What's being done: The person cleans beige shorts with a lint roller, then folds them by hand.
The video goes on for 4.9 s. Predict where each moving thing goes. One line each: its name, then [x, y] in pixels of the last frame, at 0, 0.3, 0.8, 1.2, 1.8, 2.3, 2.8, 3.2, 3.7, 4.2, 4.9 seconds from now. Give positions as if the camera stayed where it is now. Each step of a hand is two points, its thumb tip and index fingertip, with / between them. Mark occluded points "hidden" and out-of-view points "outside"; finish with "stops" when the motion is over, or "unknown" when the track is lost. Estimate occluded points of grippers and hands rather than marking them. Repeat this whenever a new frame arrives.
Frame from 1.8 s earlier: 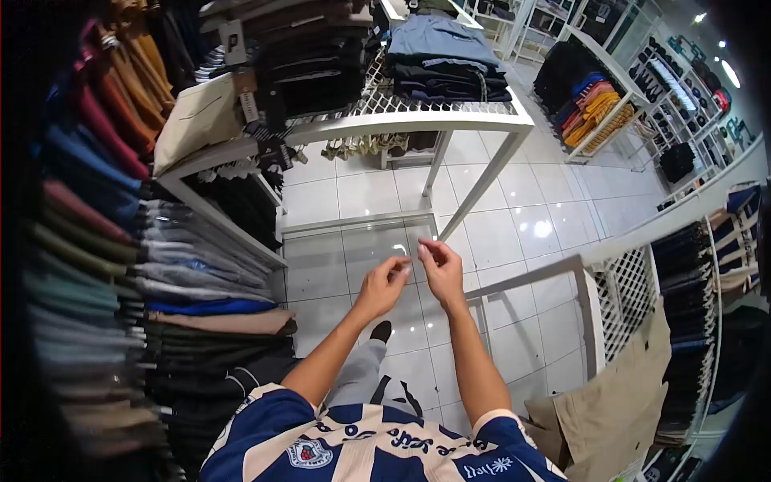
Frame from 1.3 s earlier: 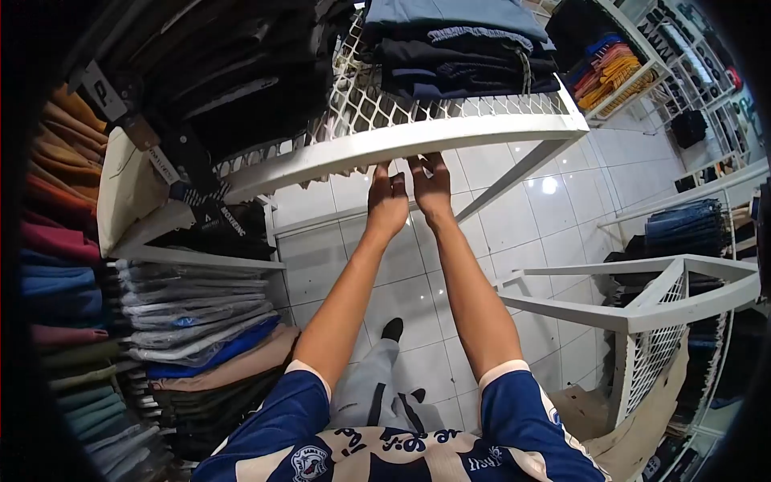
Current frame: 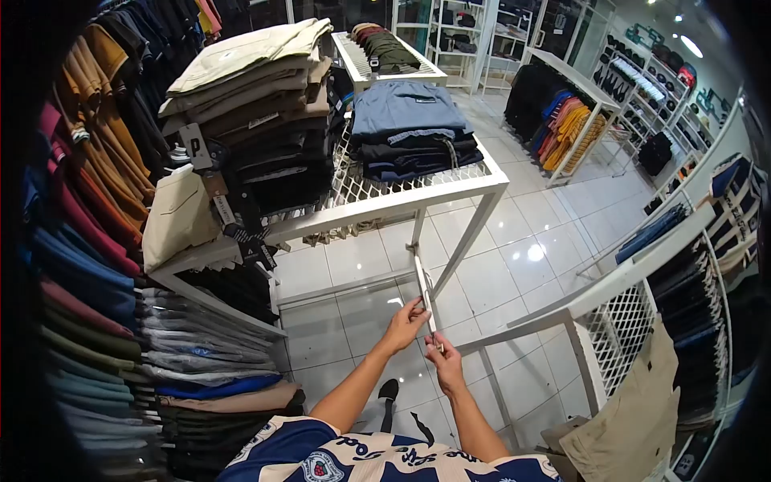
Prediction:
white clip hanger with red label: [425, 295] [459, 330] [539, 472] outside outside [546, 481] [553, 481] [550, 479] [551, 480] outside outside
beige shorts: [632, 416] [632, 416] [632, 416] [632, 416] [623, 432] [625, 443] [625, 446] [626, 448] [627, 452] stops
left hand: [428, 313]/[422, 299] [464, 367]/[454, 337] [495, 474]/[536, 468] outside [572, 434]/[569, 418] [578, 445]/[577, 443] stops
right hand: [429, 345]/[434, 332] [453, 397]/[461, 375] [589, 481]/[584, 465] outside outside outside outside outside outside outside outside

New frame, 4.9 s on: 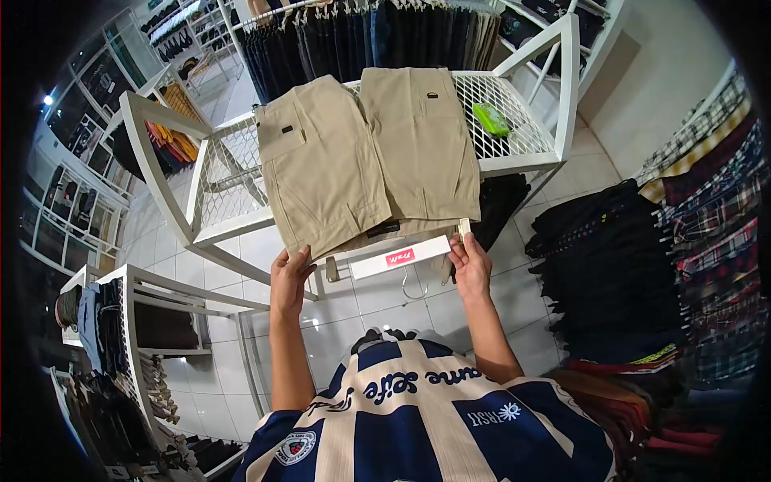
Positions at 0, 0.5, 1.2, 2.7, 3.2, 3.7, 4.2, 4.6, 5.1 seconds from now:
white clip hanger with red label: [399, 257] [401, 252] [412, 246] [404, 250] [399, 252] [394, 251] stops
left hand: [304, 248]/[307, 242] [312, 247]/[287, 232] [437, 224]/[453, 213] [306, 269]/[301, 263] [331, 269]/[335, 266] [332, 270]/[335, 265] [316, 261]/[319, 269] [315, 251]/[319, 250] [317, 256]/[320, 255]
right hand: [470, 235]/[459, 233] [471, 230]/[461, 230] [468, 229]/[460, 229] [470, 220]/[463, 221] [467, 227]/[469, 226] [338, 280]/[333, 283] [346, 276]/[339, 274] [342, 275]/[339, 276] [338, 277]/[336, 277]

